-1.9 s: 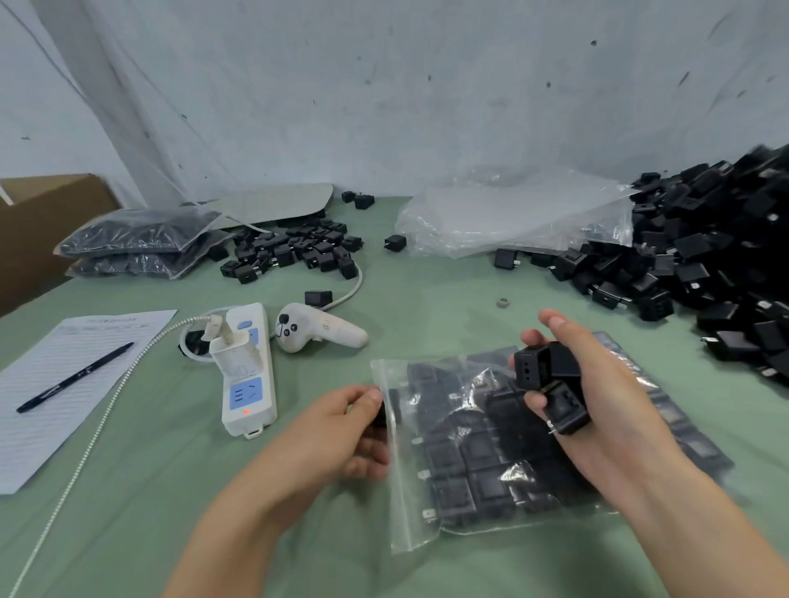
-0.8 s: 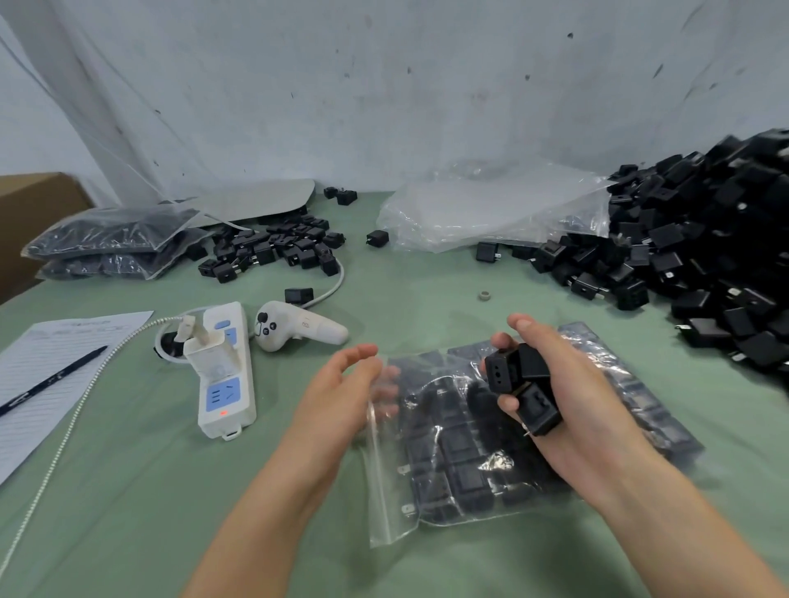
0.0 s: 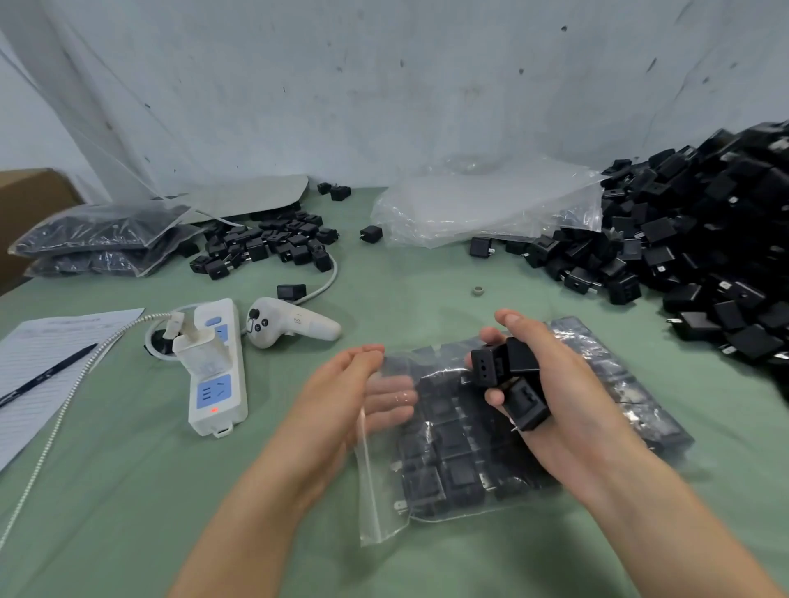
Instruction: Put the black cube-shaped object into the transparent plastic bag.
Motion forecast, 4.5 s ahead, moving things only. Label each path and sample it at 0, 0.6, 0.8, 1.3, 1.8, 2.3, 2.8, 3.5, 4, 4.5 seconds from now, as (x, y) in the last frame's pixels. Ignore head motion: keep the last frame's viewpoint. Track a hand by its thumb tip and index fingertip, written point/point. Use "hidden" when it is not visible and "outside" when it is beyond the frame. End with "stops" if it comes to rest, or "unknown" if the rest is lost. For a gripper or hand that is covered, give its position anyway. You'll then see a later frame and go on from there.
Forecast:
black cube charger: (488, 366) (361, 337) (293, 375) (360, 398) (399, 379) (421, 369) hidden hidden hidden hidden
black cube charger: (519, 358) (504, 351) (536, 349) (552, 347) (547, 352) (516, 377) (515, 377) (476, 366) (449, 396) (343, 394)
black cube charger: (525, 404) (512, 402) (542, 395) hidden hidden hidden hidden hidden hidden hidden
left hand: (376, 353)/(382, 349) (357, 330)/(357, 323) (291, 364)/(298, 364) (358, 391)/(363, 386) (377, 371)/(386, 381) (373, 359)/(381, 348) (404, 356)/(407, 339) (439, 342)/(449, 334) (436, 355)/(465, 382) (352, 406)/(352, 378)
right hand: (497, 315)/(486, 315) (484, 314)/(475, 311) (519, 313)/(507, 308) (512, 329)/(501, 319) (507, 335)/(496, 327) (494, 371)/(487, 362) (496, 372)/(486, 360) (449, 397)/(457, 288) (413, 440)/(404, 327) (503, 355)/(490, 328)

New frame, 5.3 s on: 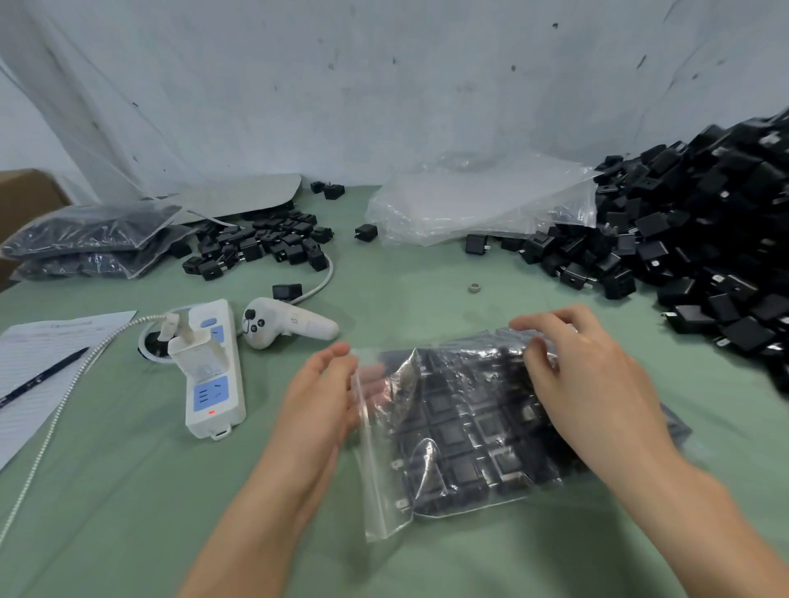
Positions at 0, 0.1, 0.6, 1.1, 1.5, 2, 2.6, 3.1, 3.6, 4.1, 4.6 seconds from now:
black cube charger: (394, 367) (398, 367) (420, 369) hidden hidden hidden hidden hidden hidden hidden hidden
black cube charger: hidden hidden hidden (494, 374) (312, 364) (348, 384) (410, 377) (403, 376) (402, 373) hidden hidden
left hand: (349, 358)/(352, 342) (363, 357)/(364, 341) (365, 359)/(372, 344) (495, 361)/(492, 367) (317, 333)/(329, 332) (372, 397)/(364, 365) (393, 371)/(391, 374) (359, 358)/(370, 350) (362, 354)/(371, 353) (380, 365)/(392, 360) (395, 368)/(404, 359)
right hand: (532, 342)/(511, 329) (528, 343)/(508, 332) (515, 354)/(493, 350) (512, 296)/(460, 285) (505, 327)/(483, 290) (495, 364)/(474, 349) (497, 366)/(474, 354) (498, 369)/(477, 357) (498, 372)/(478, 360) (478, 385)/(458, 353) (467, 396)/(442, 354)

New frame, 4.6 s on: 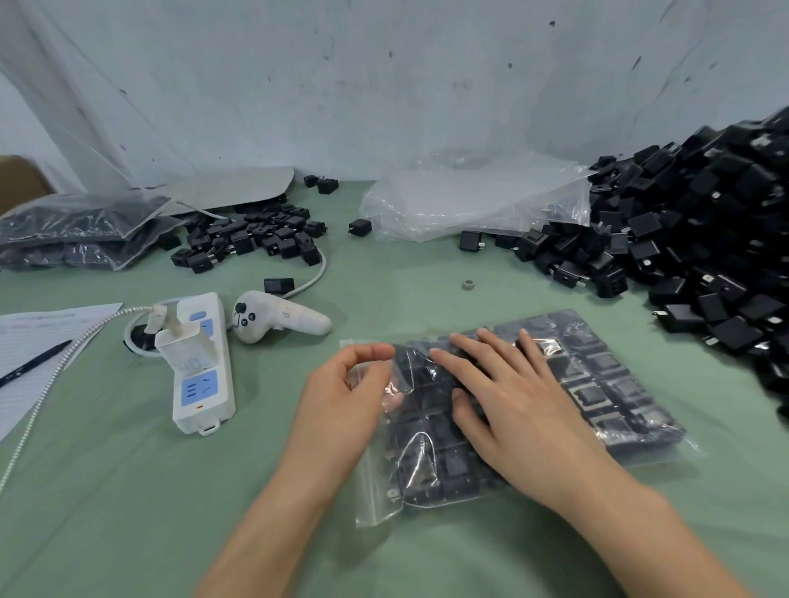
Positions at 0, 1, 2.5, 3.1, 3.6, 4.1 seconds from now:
clear zip bag of black chargers: (497, 417) (498, 416) (501, 411) (501, 415) (513, 403) (513, 403)
left hand: (388, 363)/(398, 354) (369, 353)/(376, 341) (384, 369)/(389, 343) (312, 366)/(334, 349) (379, 297)/(392, 280) (321, 256)/(279, 234)
right hand: (460, 392)/(436, 350) (542, 368)/(521, 315) (486, 357)/(476, 321) (635, 317)/(620, 287) (578, 315)/(556, 281) (356, 244)/(360, 221)

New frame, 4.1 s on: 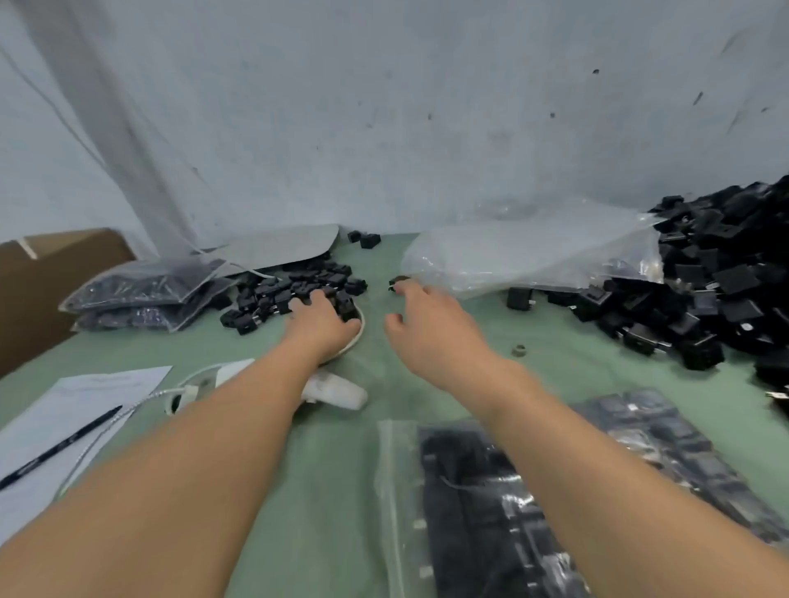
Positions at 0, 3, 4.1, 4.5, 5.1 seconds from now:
clear zip bag of black chargers: (561, 506) (561, 506) (570, 537) (565, 543) (562, 581)
black cube charger: hidden (337, 433) (444, 545) (467, 574) hidden
black cube charger: hidden (544, 421) (763, 398) (723, 393) (450, 454)
black cube charger: hidden (562, 470) outside (764, 452) (519, 472)
black cube charger: hidden (514, 467) (729, 445) (697, 441) hidden
black cube charger: hidden (558, 544) (785, 526) (753, 521) hidden
left hand: (359, 319)/(318, 297) (280, 384)/(338, 403) (369, 505)/(373, 462) (407, 527)/(407, 454) (422, 441)/(452, 432)
right hand: (392, 313)/(397, 286) (569, 411)/(512, 408) (788, 391)/(715, 378) (744, 380)/(679, 376) (446, 507)/(443, 405)

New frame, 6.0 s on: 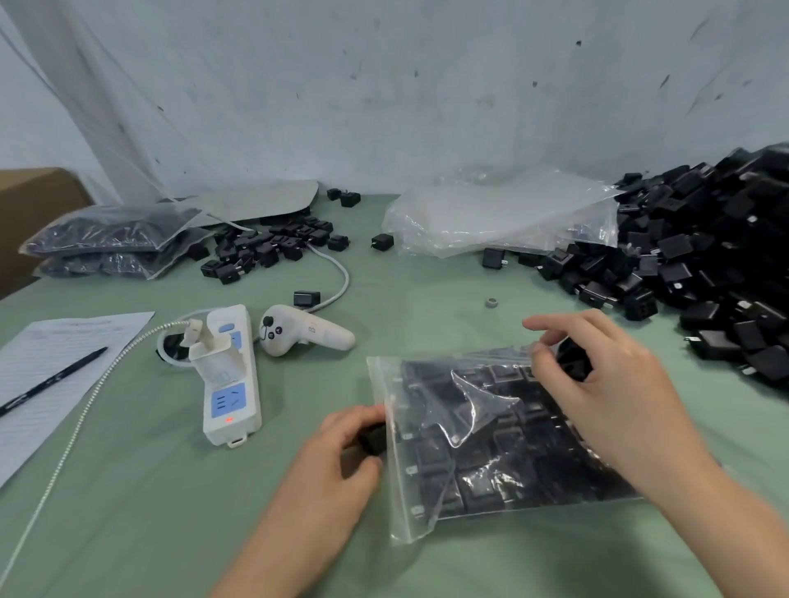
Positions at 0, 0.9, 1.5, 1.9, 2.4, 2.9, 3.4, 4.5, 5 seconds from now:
clear zip bag of black chargers: (518, 438) (528, 437) (528, 436) (527, 440) (529, 437) (529, 442) (529, 439) (536, 438) (538, 438)
black cube charger: (374, 438) (363, 430) (380, 425) (355, 454) (372, 460) (342, 435) (377, 421) (425, 449) hidden
black cube charger: (572, 359) (558, 377) (544, 385) (542, 385) (544, 386) (549, 384) (546, 385) hidden hidden
left hand: (379, 462)/(402, 418) (352, 449)/(346, 382) (390, 429)/(383, 364) (345, 426)/(374, 434) (403, 440)/(426, 428) (374, 420)/(386, 416) (391, 444)/(377, 390) (408, 428)/(399, 386) (423, 416)/(403, 379)
right hand: (536, 352)/(523, 331) (527, 372)/(510, 356) (512, 377)/(498, 363) (514, 377)/(496, 363) (515, 376)/(498, 362) (520, 373)/(502, 361) (518, 376)/(499, 361) (473, 434)/(463, 380) (465, 430)/(468, 385)

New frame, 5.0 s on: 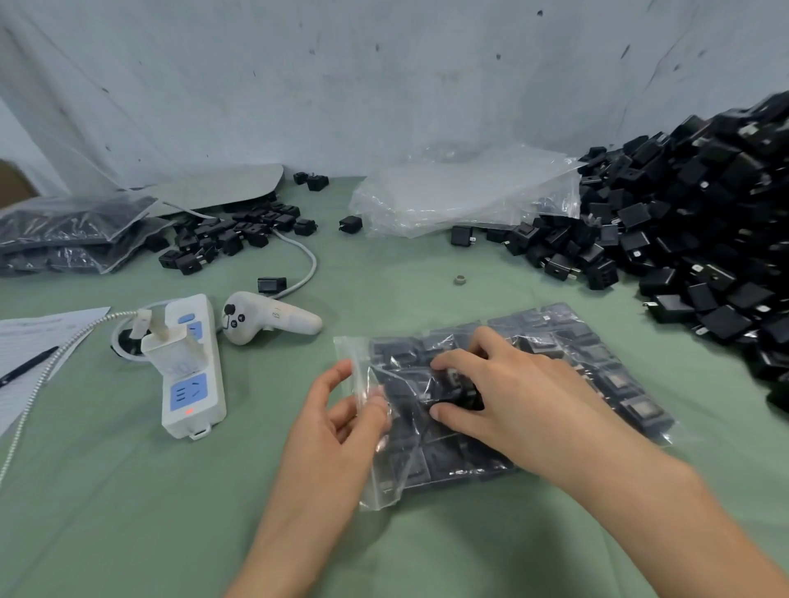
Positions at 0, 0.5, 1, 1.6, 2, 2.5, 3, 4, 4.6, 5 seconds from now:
clear zip bag of black chargers: (493, 404) (489, 403) (489, 406) (476, 411) (476, 411) (476, 411) (482, 413) (487, 413) (484, 407) (489, 414)
black cube charger: hidden hidden hidden (503, 333) (443, 367) (282, 399) (341, 416) (403, 417) hidden hidden
black cube charger: hidden hidden hidden hidden hidden (510, 327) (558, 316) (533, 333) (526, 329) (452, 317)
black cube charger: hidden hidden hidden (524, 381) (473, 421) (530, 380) hidden hidden (549, 380) (504, 411)
left hand: (385, 393)/(366, 357) (378, 404)/(364, 365) (381, 403)/(368, 370) (299, 354)/(300, 329) (467, 393)/(463, 331) (299, 400)/(290, 373) (374, 426)/(373, 392) (338, 460)/(389, 408) (422, 424)/(415, 381) (367, 341)/(393, 349)
right hand: (429, 404)/(433, 360) (434, 418)/(431, 361) (428, 403)/(430, 374) (497, 261)/(480, 309) (440, 278)/(404, 328) (497, 289)/(476, 299) (526, 296)/(508, 313) (507, 316)/(492, 330) (518, 318)/(492, 298) (444, 333)/(434, 270)

